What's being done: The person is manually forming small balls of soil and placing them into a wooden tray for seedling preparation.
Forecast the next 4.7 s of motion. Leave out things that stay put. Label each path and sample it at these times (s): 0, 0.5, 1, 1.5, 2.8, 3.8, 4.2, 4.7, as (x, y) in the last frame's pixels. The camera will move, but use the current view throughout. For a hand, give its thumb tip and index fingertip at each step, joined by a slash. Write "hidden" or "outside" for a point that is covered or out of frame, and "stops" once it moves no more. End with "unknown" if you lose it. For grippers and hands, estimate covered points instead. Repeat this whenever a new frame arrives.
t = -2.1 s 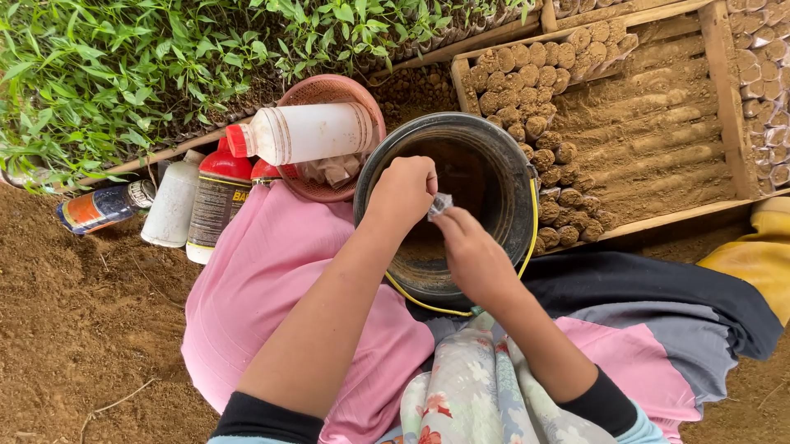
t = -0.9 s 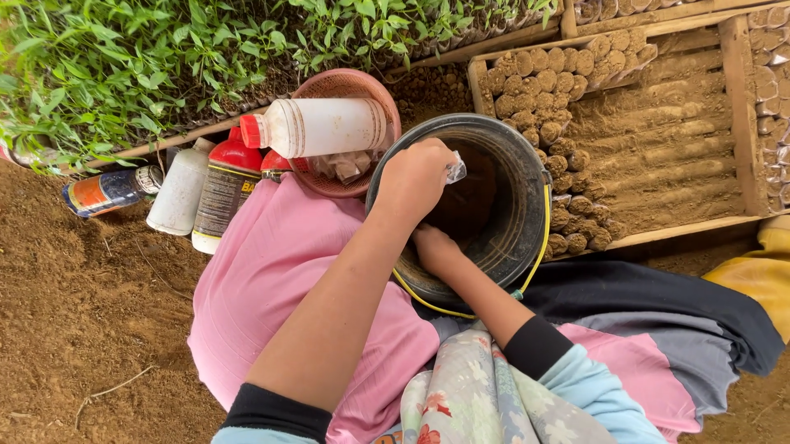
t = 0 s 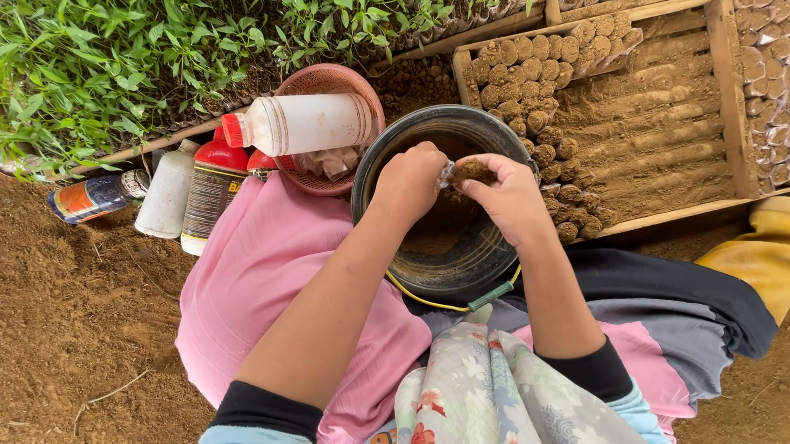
right hand: (464, 185)/(461, 161) (460, 190)/(454, 159) (473, 204)/(465, 190) (427, 241)/(419, 235) (444, 193)/(445, 189) (465, 178)/(464, 159) (463, 176)/(467, 168) (438, 181)/(443, 177)

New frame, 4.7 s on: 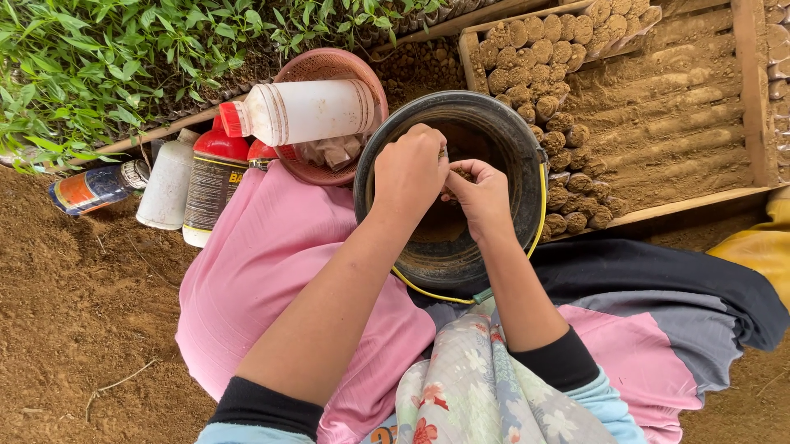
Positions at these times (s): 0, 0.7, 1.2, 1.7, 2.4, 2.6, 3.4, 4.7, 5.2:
small clear plastic seedling bag: (444, 173) (445, 160) (445, 161) (453, 162) (452, 166) (452, 163) (463, 154) (473, 151) (468, 144)
left hand: (438, 160)/(440, 148) (440, 167)/(448, 150) (440, 170)/(448, 152) (443, 167)/(451, 150) (444, 171)/(456, 153) (447, 170)/(457, 152) (459, 163)/(468, 142) (475, 171)/(482, 135) (475, 158)/(477, 126)
right hand: (440, 174)/(445, 170) (468, 169)/(464, 145) (478, 173)/(463, 136) (425, 235)/(434, 219) (485, 172)/(481, 147) (475, 178)/(470, 148) (483, 152)/(479, 149) (493, 150)/(492, 139) (504, 131)/(504, 119)

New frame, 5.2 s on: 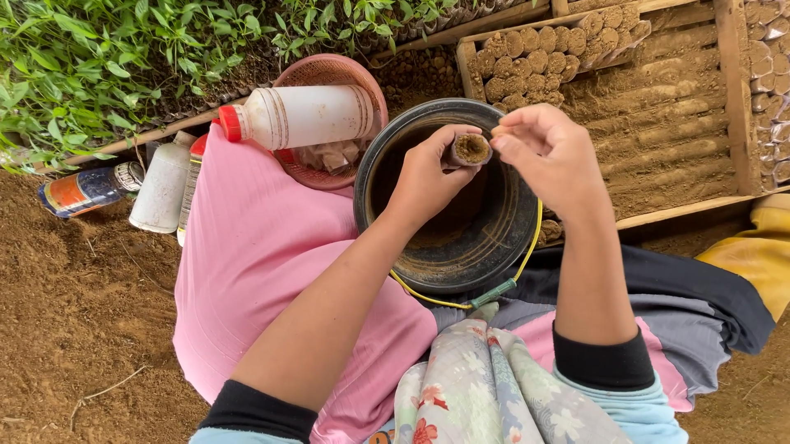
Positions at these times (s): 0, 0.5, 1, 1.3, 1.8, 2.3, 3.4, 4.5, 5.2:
left hand: (474, 163)/(477, 133) (468, 161)/(468, 126) (474, 170)/(472, 137) (468, 170)/(471, 142) (463, 175)/(454, 151) (465, 173)/(463, 151) (471, 167)/(461, 132) (468, 166)/(462, 135) (457, 171)/(458, 145)
right hand: (503, 138)/(503, 126) (424, 230)/(419, 220) (452, 227)/(445, 220) (481, 169)/(478, 156) (498, 145)/(483, 125) (486, 157)/(460, 136) (494, 162)/(471, 142) (454, 239)/(445, 237) (492, 155)/(479, 147)

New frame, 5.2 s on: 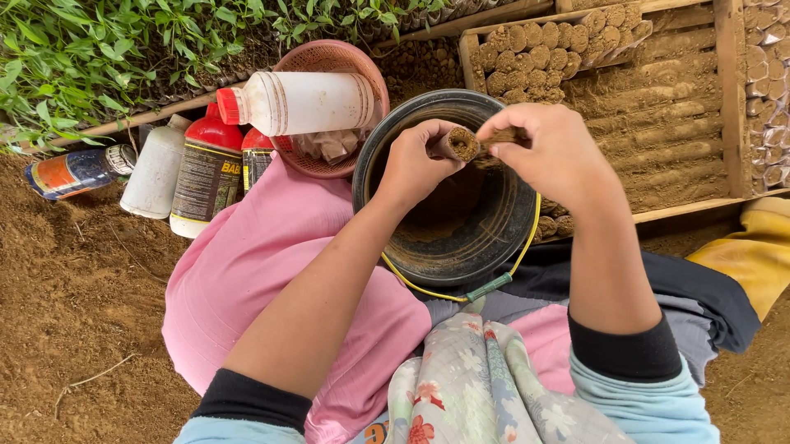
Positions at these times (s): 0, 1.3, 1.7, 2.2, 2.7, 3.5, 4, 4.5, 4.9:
small clear plastic seedling bag: (458, 144) (469, 149) (461, 148) (456, 151) (458, 153) (473, 172) (475, 195) (628, 169) (572, 180)
left hand: (460, 164)/(462, 139) (468, 173)/(471, 135) (466, 172)/(466, 136) (459, 174)/(461, 140) (456, 175)/(460, 150) (467, 190)/(478, 157) (460, 209)/(467, 174) (428, 190)/(420, 169) (419, 183)/(411, 166)
right hand: (498, 149)/(484, 140) (544, 177)/(500, 151) (424, 231)/(420, 218) (474, 197)/(465, 190) (502, 159)/(461, 128) (481, 202)/(487, 127) (488, 218)/(475, 182) (618, 184)/(621, 153) (568, 194)/(569, 170)

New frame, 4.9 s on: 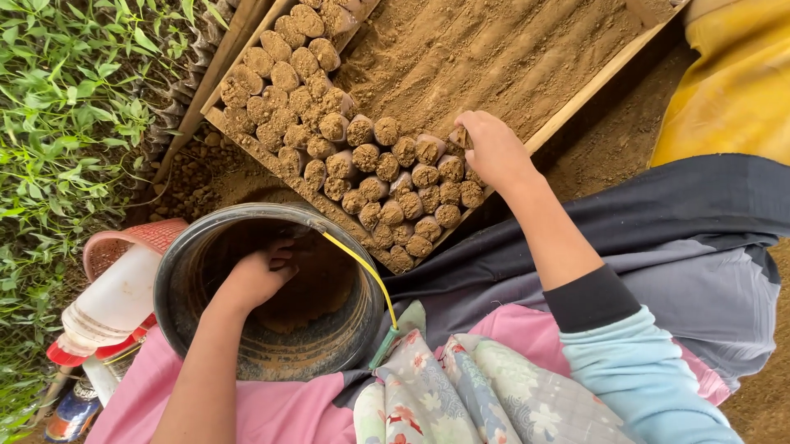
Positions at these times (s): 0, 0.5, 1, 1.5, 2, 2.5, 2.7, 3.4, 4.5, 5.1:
small clear plastic seedling bag: (463, 138) (467, 151) (467, 163) (466, 180) stops
small clear plastic seedling bag: hidden hidden hidden hidden hidden (283, 270) (281, 265) (273, 263) (259, 260) (222, 288)
left hand: (295, 266)/(292, 243) (295, 266)/(292, 242) (296, 262)/(295, 240) (305, 263)/(307, 233) (275, 287)/(273, 247) (257, 296)/(252, 254) (276, 277)/(261, 238) (256, 279)/(232, 245) (235, 281)/(228, 282) (217, 286)/(210, 299)
right hand: (474, 152)/(457, 126) (498, 157)/(466, 135) (437, 185)/(409, 166) (370, 266)/(344, 251) (330, 260)/(324, 256) (325, 271)/(301, 259) (314, 282)/(291, 266) (288, 279)/(293, 259) (295, 255)/(289, 252) (326, 282)/(318, 269)

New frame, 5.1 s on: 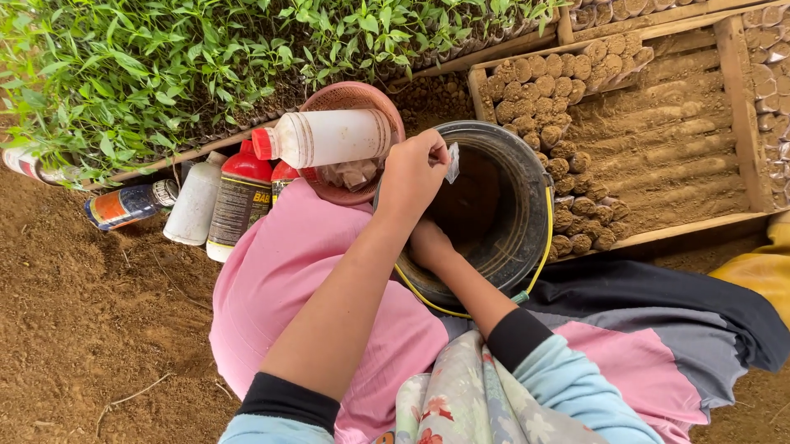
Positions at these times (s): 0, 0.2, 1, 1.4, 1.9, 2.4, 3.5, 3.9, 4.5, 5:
small clear plastic seedling bag: (451, 163) (447, 162) (452, 175) (453, 174) (452, 173) (454, 174) (454, 172) (450, 173) (455, 180) (448, 179)
left hand: (439, 161)/(441, 163) (435, 164)/(438, 164) (438, 169)/(448, 162) (442, 182)/(451, 169) (443, 180)/(452, 164) (440, 176)/(448, 167) (444, 176)/(456, 160) stops
right hand: (416, 233)/(411, 221) (426, 252)/(420, 240) (464, 176)/(467, 151) (461, 178)/(457, 157) (477, 175)/(468, 159) (465, 173)/(462, 173) (476, 198)/(470, 187) (472, 179)/(462, 160) (478, 179)/(474, 169) (484, 189)/(472, 184)

